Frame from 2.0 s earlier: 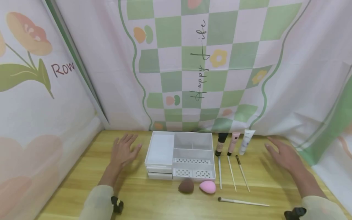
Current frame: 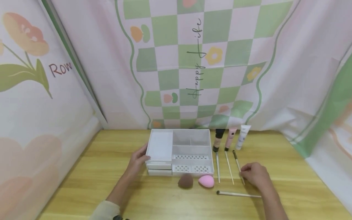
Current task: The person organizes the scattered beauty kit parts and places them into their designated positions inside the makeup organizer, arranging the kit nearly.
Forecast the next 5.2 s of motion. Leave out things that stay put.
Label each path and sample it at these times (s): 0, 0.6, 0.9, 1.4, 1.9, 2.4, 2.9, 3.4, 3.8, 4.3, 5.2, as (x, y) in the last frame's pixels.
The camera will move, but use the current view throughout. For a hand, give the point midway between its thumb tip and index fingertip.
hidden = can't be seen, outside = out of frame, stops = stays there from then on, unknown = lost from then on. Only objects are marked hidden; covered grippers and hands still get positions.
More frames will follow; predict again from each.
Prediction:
cream makeup brush with dark bristles: (239, 167) (239, 167) (239, 168) (240, 167) (238, 166) (237, 163) (236, 161) (233, 158) (227, 157) (220, 157) (201, 152)
right hand: (247, 172) (248, 173) (247, 174) (247, 174) (245, 170) (245, 169) (244, 166) (240, 164) (234, 163) (229, 163) (209, 158)

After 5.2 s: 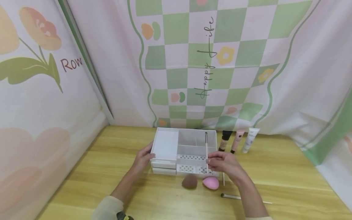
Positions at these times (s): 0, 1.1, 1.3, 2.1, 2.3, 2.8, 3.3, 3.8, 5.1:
cream makeup brush with dark bristles: (207, 153) (183, 145) (179, 142) (169, 141) (168, 141) (165, 143) (165, 143) (164, 144) (159, 144)
right hand: (214, 160) (191, 150) (187, 148) (176, 145) (175, 144) (172, 147) (172, 147) (172, 148) (194, 152)

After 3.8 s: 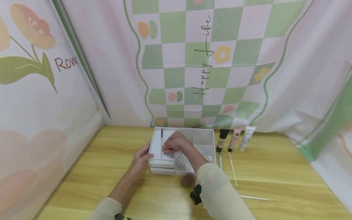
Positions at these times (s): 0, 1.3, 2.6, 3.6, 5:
right hand: (170, 147) (192, 151) (220, 156) (242, 161) (240, 173)

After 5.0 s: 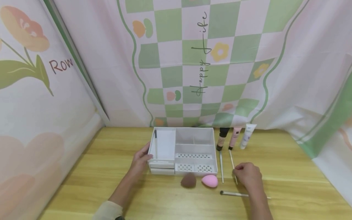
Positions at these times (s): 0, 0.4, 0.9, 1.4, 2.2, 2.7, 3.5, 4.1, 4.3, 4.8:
slim all-white makeup brush: (233, 167) (234, 167) (235, 167) (234, 166) (229, 162) (226, 159) (219, 158) (212, 157) (207, 157) (196, 150)
right hand: (241, 171) (240, 174) (240, 174) (241, 171) (237, 168) (233, 165) (226, 164) (219, 163) (215, 163) (204, 155)

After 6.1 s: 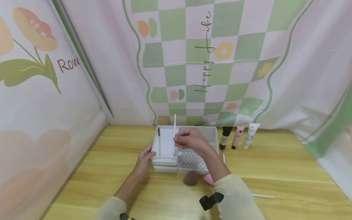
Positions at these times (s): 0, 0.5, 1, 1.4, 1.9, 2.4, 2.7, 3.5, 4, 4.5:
slim all-white makeup brush: (174, 134) (170, 135) (167, 140) stops
right hand: (182, 139) (178, 139) (175, 144) (175, 146) (175, 146) (175, 146) (176, 145) (178, 144) (185, 147) (192, 147)

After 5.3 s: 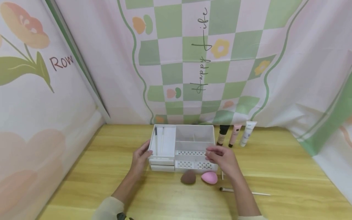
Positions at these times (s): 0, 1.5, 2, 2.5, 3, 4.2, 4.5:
white and silver makeup brush: (222, 174) (222, 174) (220, 163) stops
right hand: (214, 151) (232, 161) (229, 168) stops

